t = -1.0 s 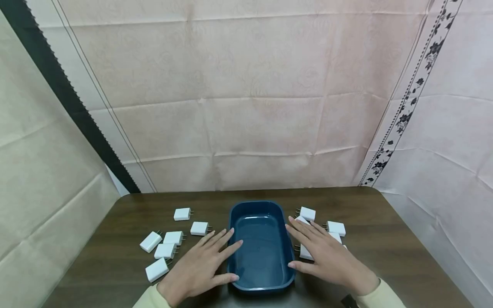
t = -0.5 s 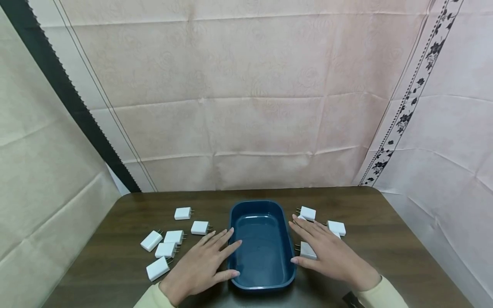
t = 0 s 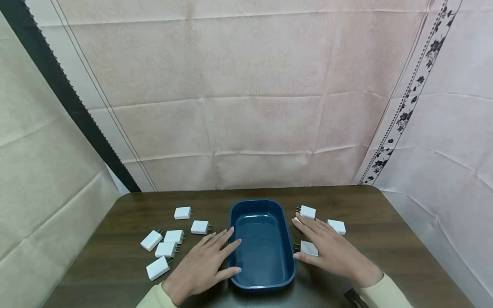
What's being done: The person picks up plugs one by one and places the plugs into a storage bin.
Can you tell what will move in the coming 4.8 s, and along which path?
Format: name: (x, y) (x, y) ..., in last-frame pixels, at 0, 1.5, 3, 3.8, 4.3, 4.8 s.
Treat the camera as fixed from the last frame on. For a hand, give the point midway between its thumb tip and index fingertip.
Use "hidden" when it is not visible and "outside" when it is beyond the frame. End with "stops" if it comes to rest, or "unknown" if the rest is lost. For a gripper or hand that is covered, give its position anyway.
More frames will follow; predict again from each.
left hand: (238, 255) (231, 239) stops
right hand: (292, 237) (300, 241) (306, 250) (301, 250) (299, 247) (296, 240)

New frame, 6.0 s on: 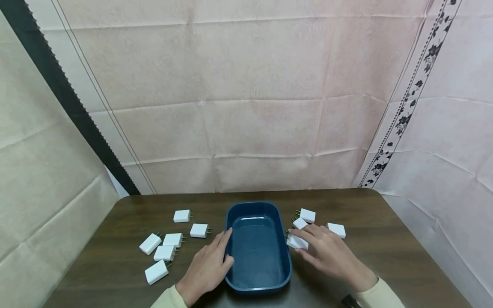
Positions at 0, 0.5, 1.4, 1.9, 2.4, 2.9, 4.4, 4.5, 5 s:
white charger plug: (297, 243) (292, 248) (284, 256) (280, 260) (279, 263) (278, 264) (276, 268) stops
right hand: (291, 242) (285, 248) (277, 255) (273, 259) (271, 263) (270, 266) (266, 268) stops

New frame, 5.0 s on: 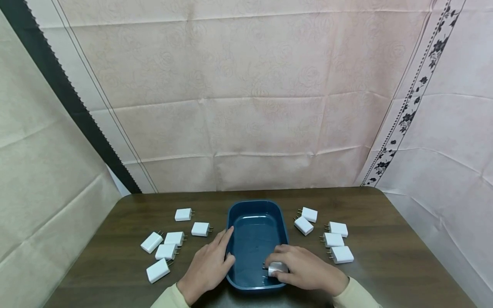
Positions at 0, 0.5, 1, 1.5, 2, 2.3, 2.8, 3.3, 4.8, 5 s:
right hand: (266, 271) (265, 272) (264, 273) (264, 275) (264, 274) (263, 274) (263, 274) (269, 266) (292, 225) (295, 227)

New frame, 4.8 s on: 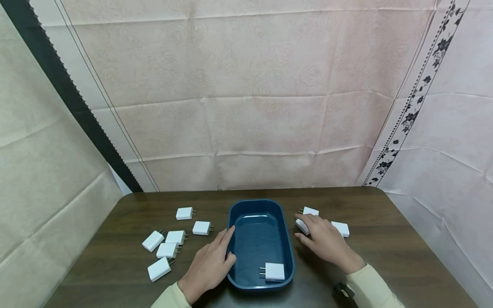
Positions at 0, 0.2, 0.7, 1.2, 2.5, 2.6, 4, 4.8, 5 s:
right hand: (294, 224) (296, 227) (295, 231) (295, 235) (300, 233) (300, 233) (298, 227) (295, 225) (294, 226)

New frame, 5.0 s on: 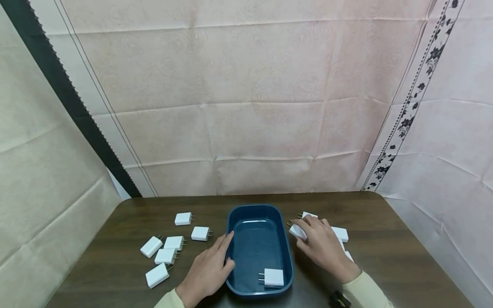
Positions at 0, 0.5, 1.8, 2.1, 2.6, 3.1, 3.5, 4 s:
white charger plug: (298, 233) (297, 232) (281, 241) (274, 246) (273, 252) (273, 255) stops
right hand: (293, 230) (291, 229) (274, 240) (268, 246) (266, 251) (265, 254) stops

